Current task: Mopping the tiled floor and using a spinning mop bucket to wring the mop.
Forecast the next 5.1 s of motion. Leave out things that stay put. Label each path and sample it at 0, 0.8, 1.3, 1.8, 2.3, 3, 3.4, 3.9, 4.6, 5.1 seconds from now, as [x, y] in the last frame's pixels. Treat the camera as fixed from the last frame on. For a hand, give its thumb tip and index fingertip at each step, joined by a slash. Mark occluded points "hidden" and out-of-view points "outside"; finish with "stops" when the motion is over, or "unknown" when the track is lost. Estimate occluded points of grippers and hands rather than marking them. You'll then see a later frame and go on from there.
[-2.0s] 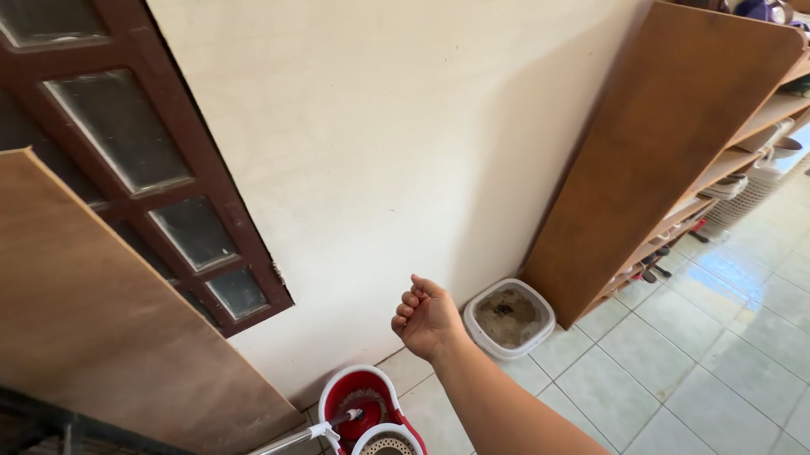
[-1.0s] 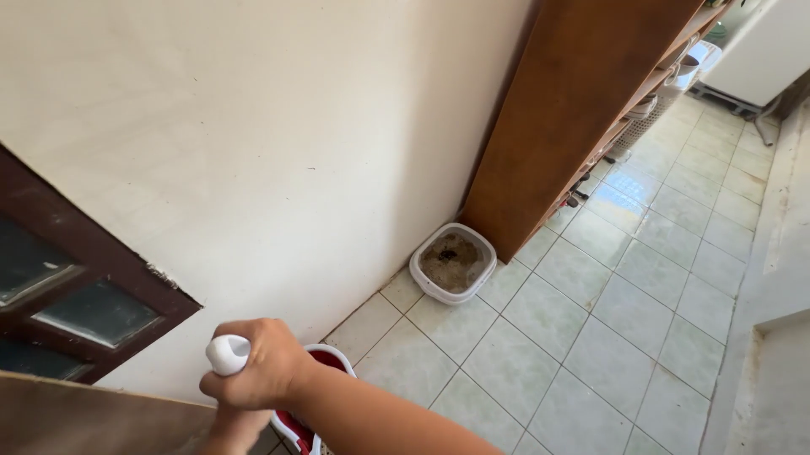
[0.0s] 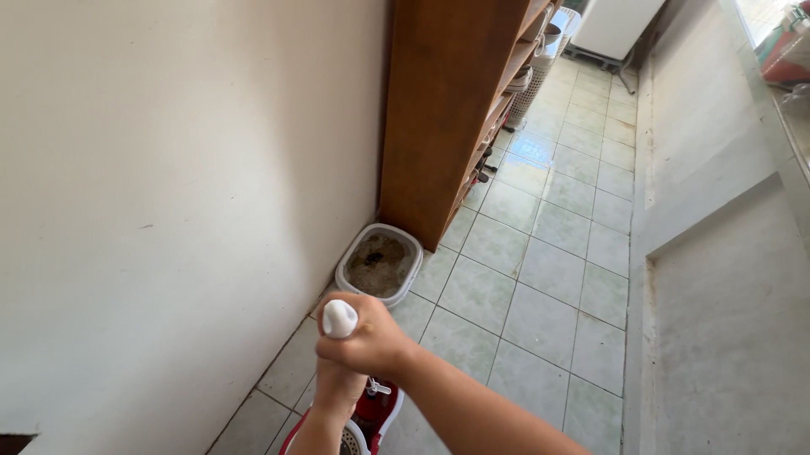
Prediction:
spin mop with grey handle and red head: [352, 348] [357, 320] [377, 302] [359, 316] [332, 305] [351, 292] [363, 295] [351, 292] [357, 284] [398, 223]
red and white spin mop bucket: [361, 417] [379, 354] stops
left hand: [375, 336]/[358, 314] [370, 316]/[365, 308] [381, 275]/[354, 270] [353, 279]/[335, 273] [341, 311]/[317, 303] [289, 278]/[249, 291] [306, 290]/[295, 289] [311, 276]/[284, 284] [309, 276]/[284, 289] [262, 178]/[195, 193]
right hand: [319, 346]/[321, 327] [337, 323]/[339, 308] [322, 240]/[329, 218] [307, 290]/[298, 261] [321, 299]/[301, 265] [259, 291]/[277, 269] [291, 308]/[300, 295] [295, 308]/[297, 294] [288, 307]/[293, 290] [196, 127]/[172, 102]

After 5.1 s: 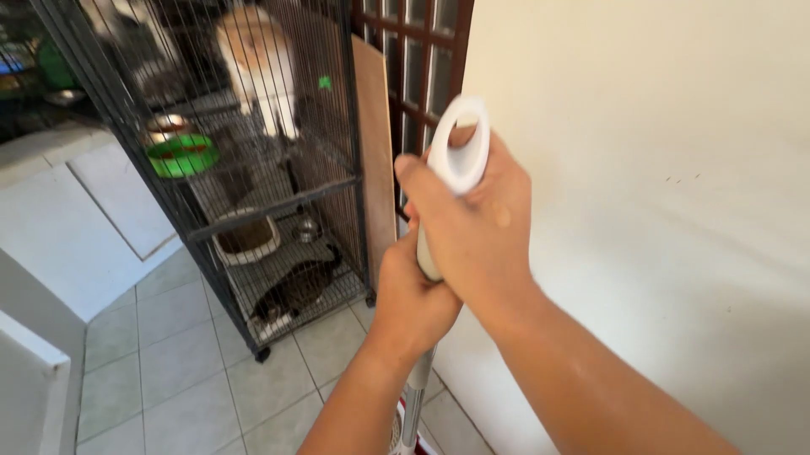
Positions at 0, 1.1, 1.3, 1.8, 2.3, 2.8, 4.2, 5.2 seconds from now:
spin mop with grey handle and red head: [424, 341] [428, 308] [411, 293] [371, 332] [359, 328] [355, 327] [353, 303] [359, 306]
left hand: [476, 258]/[467, 227] [463, 304]/[462, 280] [453, 278]/[433, 246] [405, 293]/[397, 272] [391, 274]/[377, 247] [393, 290]/[378, 268] [371, 257]/[364, 239] [389, 265]/[379, 252]
right hand: [407, 161]/[428, 161] [428, 263]/[447, 256] [403, 265]/[413, 232] [344, 275]/[353, 270] [323, 258]/[329, 249] [331, 274]/[332, 263] [313, 191]/[322, 178] [327, 210]/[334, 215]

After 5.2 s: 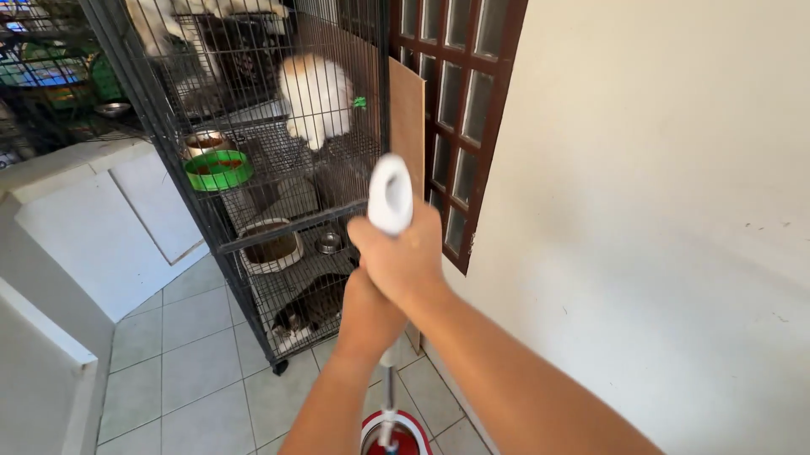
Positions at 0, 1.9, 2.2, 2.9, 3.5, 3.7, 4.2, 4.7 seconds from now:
spin mop with grey handle and red head: [389, 335] [391, 370] [402, 353] [327, 349] [273, 437] [266, 438] outside outside
left hand: [419, 292]/[410, 277] [406, 354]/[398, 330] [414, 377]/[411, 360] [401, 248]/[403, 215] [297, 400]/[301, 372] [304, 412]/[312, 377] outside outside
right hand: [362, 235]/[369, 240] [374, 363]/[381, 355] unknown

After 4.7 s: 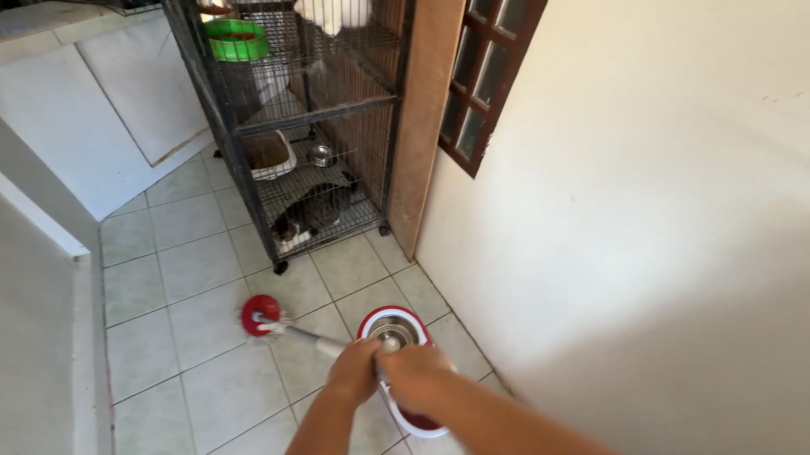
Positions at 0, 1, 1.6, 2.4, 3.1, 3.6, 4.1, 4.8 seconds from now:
spin mop with grey handle and red head: [329, 345] [288, 349] [256, 322] [275, 310] [364, 373] [265, 330] [328, 341] [376, 286]
left hand: [376, 365]/[383, 357] [348, 357]/[344, 337] [317, 345]/[318, 335] [324, 334]/[325, 325] [437, 400]/[431, 380] [321, 357]/[318, 342] [399, 368]/[390, 357] [407, 310]/[403, 310]
right hand: [400, 391]/[393, 370] [361, 352]/[360, 345] [333, 350]/[326, 341] [337, 355]/[332, 341] [460, 397]/[431, 380] [329, 377]/[320, 356] [394, 379]/[383, 368] [408, 327]/[406, 312]

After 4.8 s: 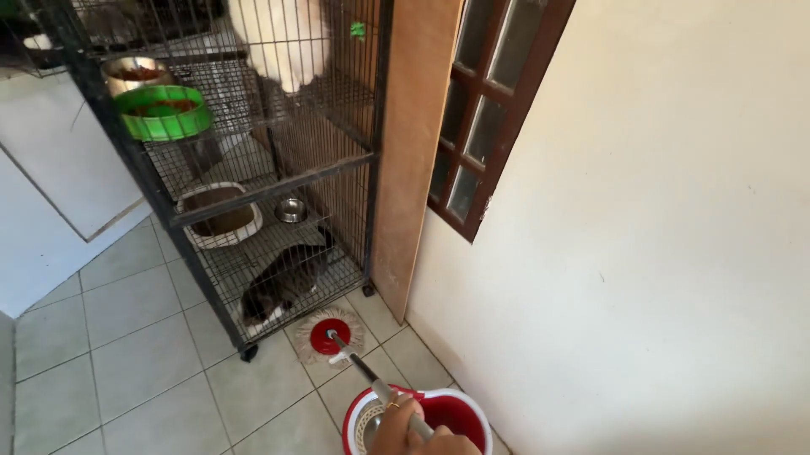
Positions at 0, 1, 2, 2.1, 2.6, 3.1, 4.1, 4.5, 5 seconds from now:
spin mop with grey handle and red head: [377, 385] outside outside outside outside outside outside outside [374, 371]
left hand: [419, 415]/[414, 416] outside outside outside outside outside/[241, 438] outside/[236, 448] [270, 443]/[266, 420] [459, 377]/[452, 353]

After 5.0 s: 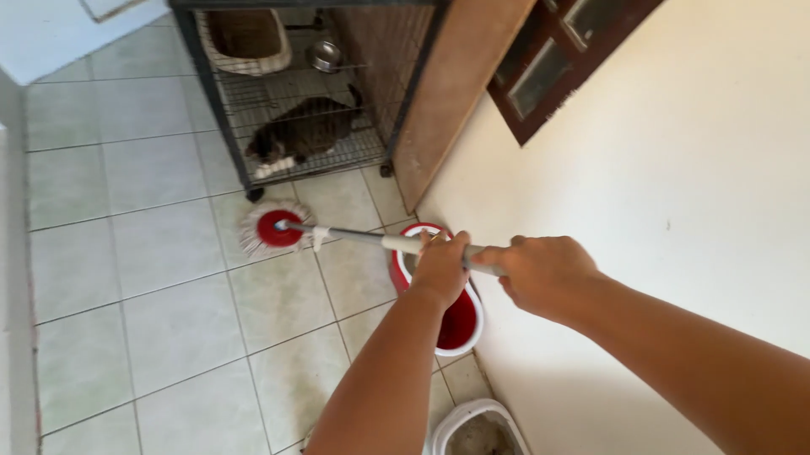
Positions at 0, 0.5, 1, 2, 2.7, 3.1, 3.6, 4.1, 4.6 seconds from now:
spin mop with grey handle and red head: [390, 241] [446, 224] [344, 254] [189, 341] [479, 288] [414, 321] [139, 446] [128, 423] [436, 408]
left hand: [466, 269]/[466, 246] [487, 263]/[497, 252] [414, 289]/[417, 266] [287, 344]/[297, 323] [528, 327]/[540, 324] [479, 359]/[482, 353] [263, 454]/[272, 428] [254, 389]/[260, 372] [514, 421]/[530, 402]
right hand: [503, 280]/[474, 263] [536, 288]/[515, 265] [444, 305]/[428, 288] [328, 361]/[306, 352] [615, 367]/[582, 335] [541, 405]/[514, 383] outside [266, 452]/[237, 453] outside

